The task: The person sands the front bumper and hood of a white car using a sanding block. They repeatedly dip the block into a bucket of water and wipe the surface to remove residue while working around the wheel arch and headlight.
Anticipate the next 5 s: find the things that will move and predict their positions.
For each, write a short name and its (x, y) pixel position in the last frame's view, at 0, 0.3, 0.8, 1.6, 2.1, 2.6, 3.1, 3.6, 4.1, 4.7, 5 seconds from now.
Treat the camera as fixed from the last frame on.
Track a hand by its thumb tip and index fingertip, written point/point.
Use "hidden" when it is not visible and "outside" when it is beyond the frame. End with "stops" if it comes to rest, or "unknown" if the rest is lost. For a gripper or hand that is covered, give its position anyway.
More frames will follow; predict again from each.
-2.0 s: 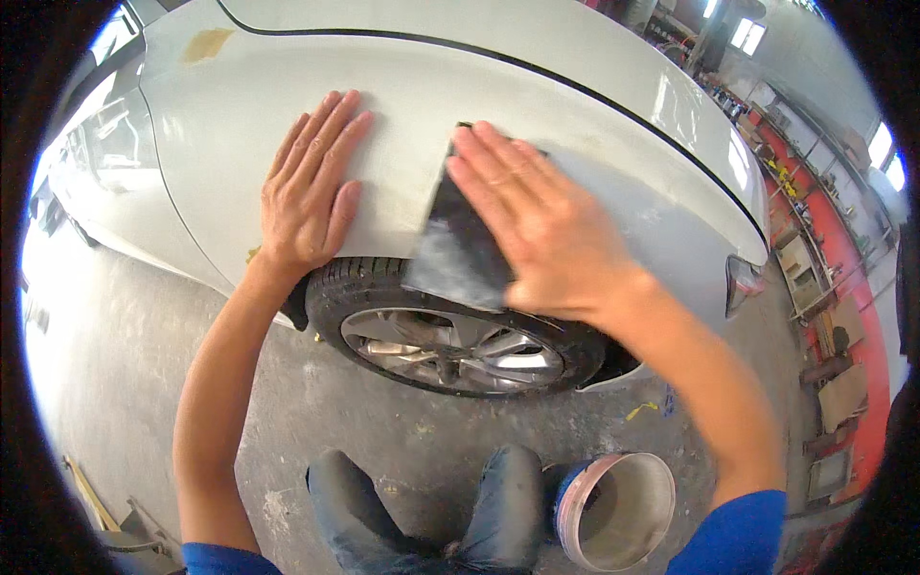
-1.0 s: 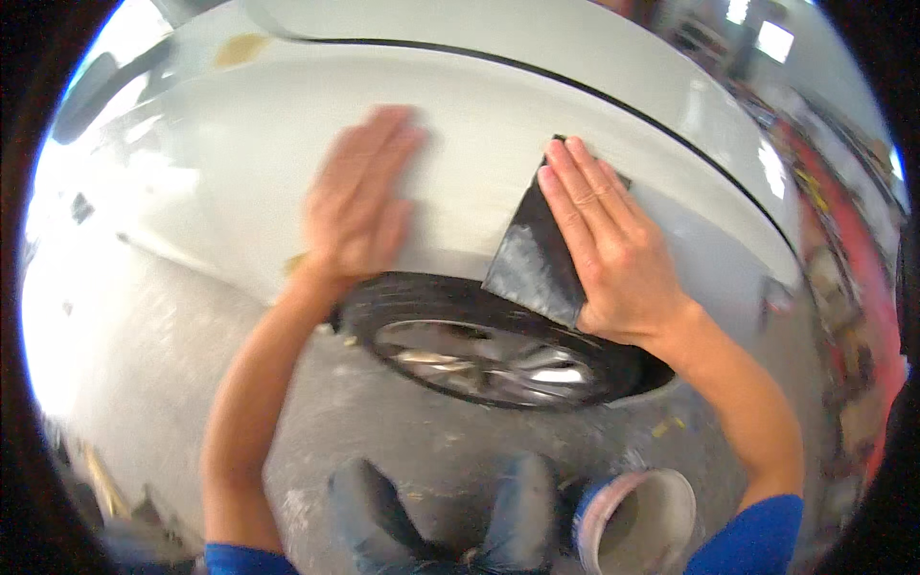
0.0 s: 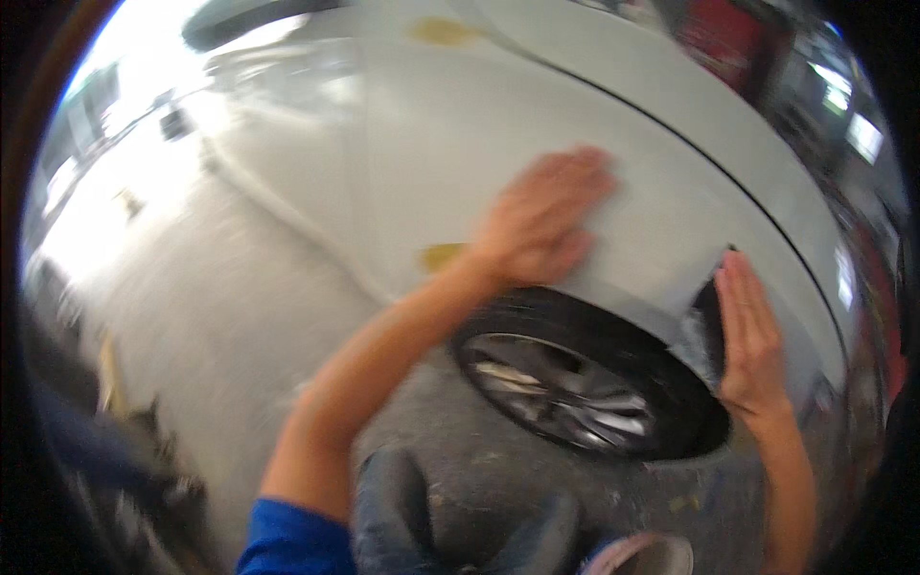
black sandpaper sanding pad: (710, 319) (659, 277) (711, 334) (674, 351) (685, 384) (646, 341) (611, 324) (680, 379) (730, 392) (660, 332) (677, 376)
left hand: (577, 234)/(605, 179) (586, 229)/(609, 173) (566, 221)/(591, 167) (568, 216)/(592, 162) (574, 218)/(597, 165) (588, 221)/(613, 171) (587, 218)/(613, 170) (572, 217)/(597, 166) stops
right hand: (730, 337)/(724, 270) (672, 313)/(677, 236) (706, 358)/(744, 291) (687, 353)/(690, 301) (697, 384)/(710, 338) (663, 353)/(670, 295) (621, 335)/(618, 281) (688, 371)/(694, 326) (726, 384)/(751, 346) (656, 344)/(678, 288) (677, 374)/(700, 331)

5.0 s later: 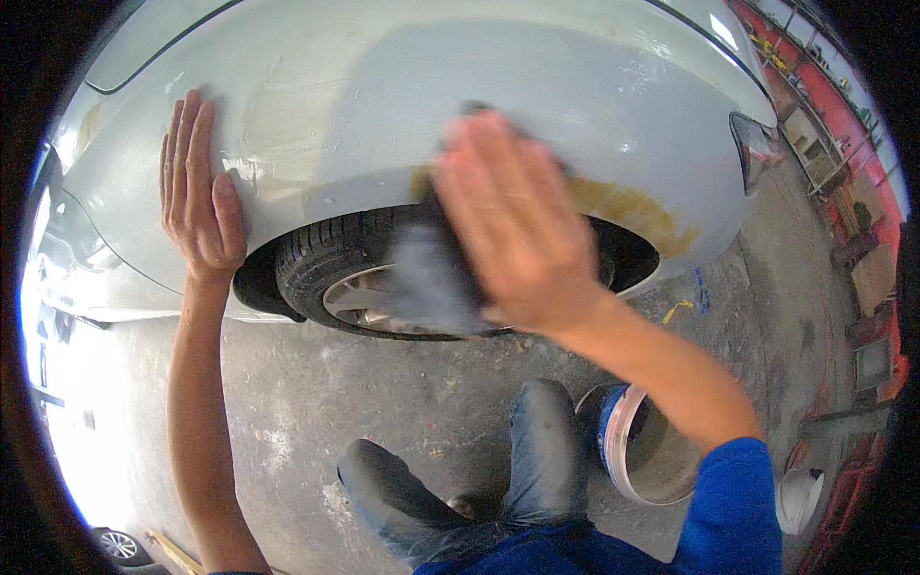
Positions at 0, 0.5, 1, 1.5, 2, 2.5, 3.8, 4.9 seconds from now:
black sandpaper sanding pad: (460, 230) (411, 214) (600, 235) (489, 193) (442, 197) (338, 196) hidden (733, 443)
left hand: (219, 175)/(214, 102) (224, 172)/(219, 98) (206, 176)/(202, 102) (213, 174)/(202, 100) (212, 171)/(205, 99) (222, 168)/(212, 96) (387, 200)/(341, 120) unknown
right hand: (466, 226)/(446, 157) (419, 242)/(403, 164) (574, 282)/(604, 184) (469, 234)/(492, 145) (434, 226)/(439, 142) (352, 202)/(331, 129) (631, 390)/(621, 394) (758, 424)/(718, 416)

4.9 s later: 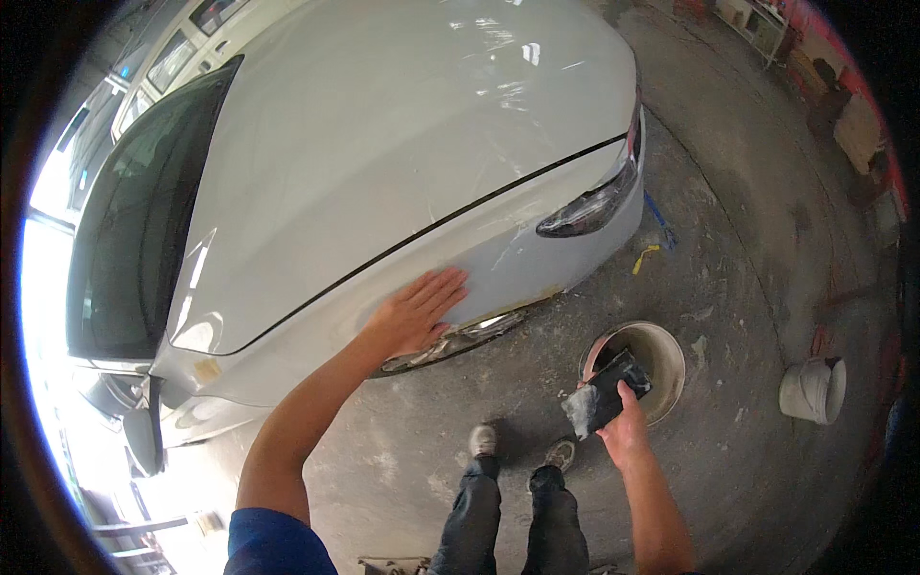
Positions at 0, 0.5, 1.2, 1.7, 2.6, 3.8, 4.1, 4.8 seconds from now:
black sandpaper sanding pad: (605, 392) (552, 394) (506, 370) (522, 301) (502, 246) (503, 245) (487, 259) (505, 247)
right hand: (620, 379)/(595, 376) (549, 384)/(561, 372) (524, 361)/(529, 350) (511, 316)/(535, 289) (449, 225)/(508, 220) (454, 231)/(508, 216) (444, 233)/(507, 222) (462, 216)/(520, 212)

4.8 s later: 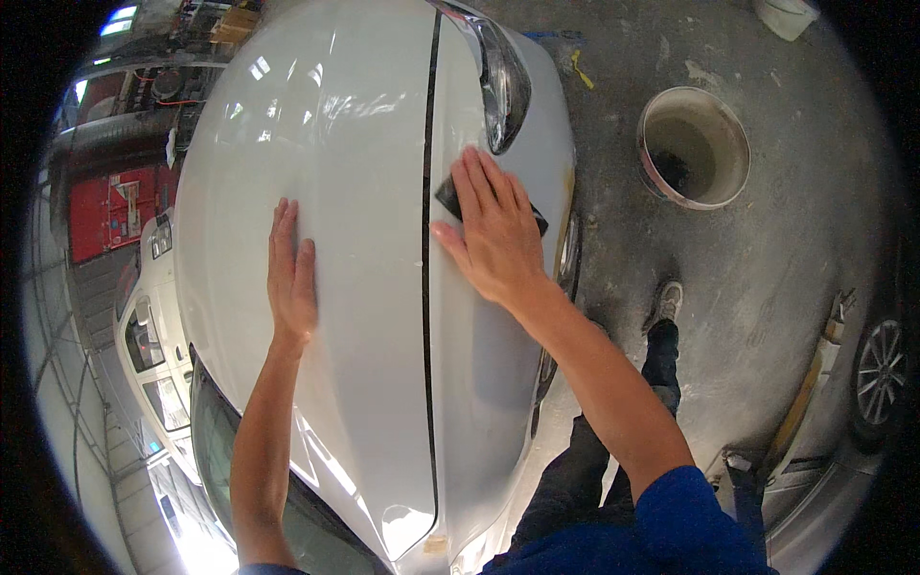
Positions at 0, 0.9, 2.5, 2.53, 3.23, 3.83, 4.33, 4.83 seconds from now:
black sandpaper sanding pad: (490, 206) (502, 282) (499, 306) (499, 332) (493, 253) (498, 235) (501, 277) (524, 307)
left hand: (305, 241)/(292, 202) (305, 247)/(293, 207) (303, 238)/(291, 201) (303, 238)/(291, 201) (301, 247)/(290, 209) (303, 247)/(289, 209) (305, 240)/(291, 206) (490, 264)/(474, 199)
right hand: (431, 233)/(461, 168) (445, 324)/(464, 251) (444, 337)/(467, 273) (450, 359)/(469, 299) (434, 274)/(467, 207) (438, 246)/(470, 185) (491, 297)/(494, 245) (525, 313)/(536, 300)

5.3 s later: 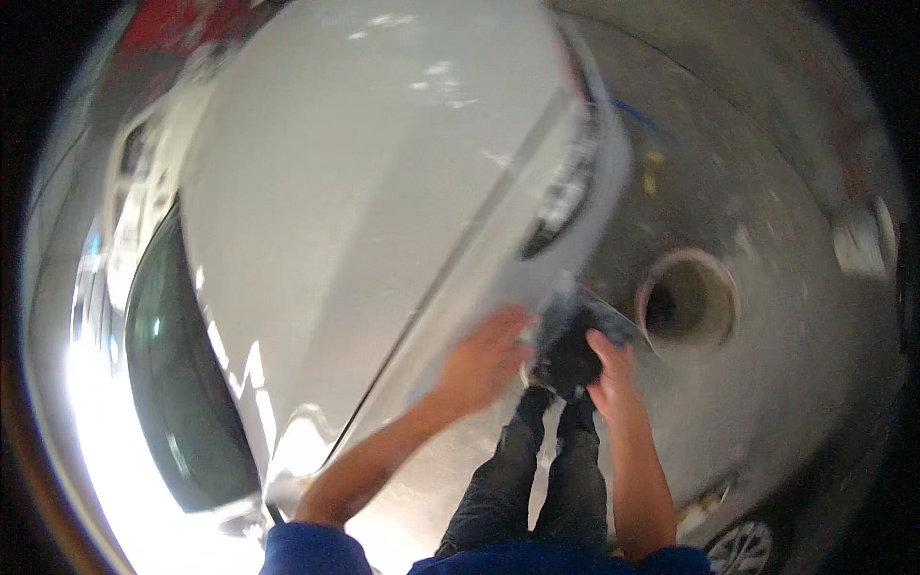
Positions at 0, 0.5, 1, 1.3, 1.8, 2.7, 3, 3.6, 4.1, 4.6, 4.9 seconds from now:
black sandpaper sanding pad: (575, 345) hidden hidden hidden (595, 343) (565, 352) (624, 369) hidden hidden hidden hidden
left hand: (532, 356)/(529, 314) (576, 348)/(572, 339) (567, 304)/(573, 298) (595, 299)/(599, 299) (582, 366)/(588, 366) (496, 334)/(494, 284) (518, 310)/(518, 259) (543, 261)/(552, 226) (556, 233)/(560, 207) (538, 244)/(536, 214) (538, 246)/(526, 207)
right hand: (597, 332)/(596, 323) (584, 350)/(579, 329) (560, 323)/(558, 303) (572, 325)/(569, 305) (588, 327)/(575, 307) (549, 320)/(555, 323) (609, 343)/(612, 347) (678, 261)/(669, 273) (652, 214)/(657, 228) (635, 191)/(641, 172) (589, 172)/(597, 152)

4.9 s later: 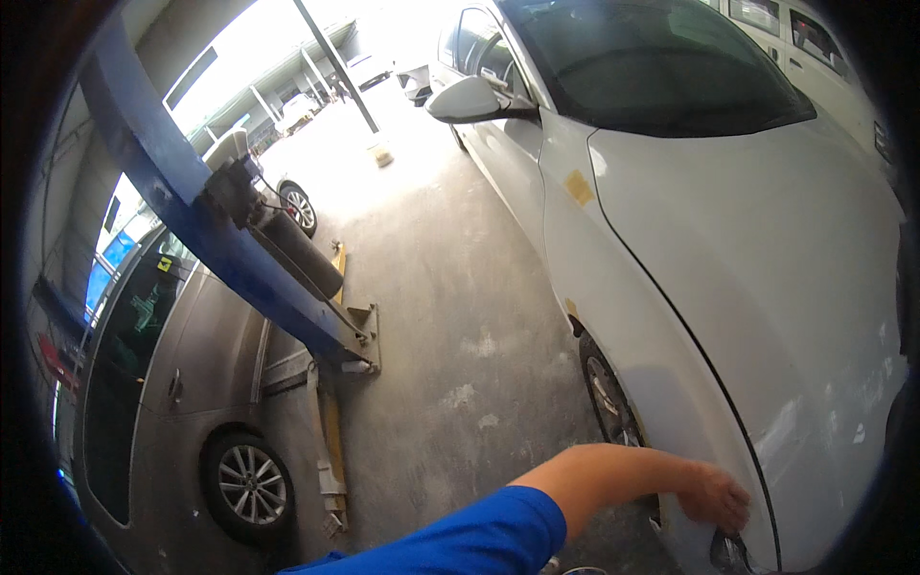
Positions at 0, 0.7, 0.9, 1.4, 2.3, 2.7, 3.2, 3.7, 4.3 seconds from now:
black sandpaper sanding pad: hidden hidden (785, 519) (763, 519) (757, 517) (759, 510) stops
left hand: (702, 524)/(734, 528) (721, 526)/(745, 527) (712, 503)/(735, 503) (696, 489)/(718, 491) stops

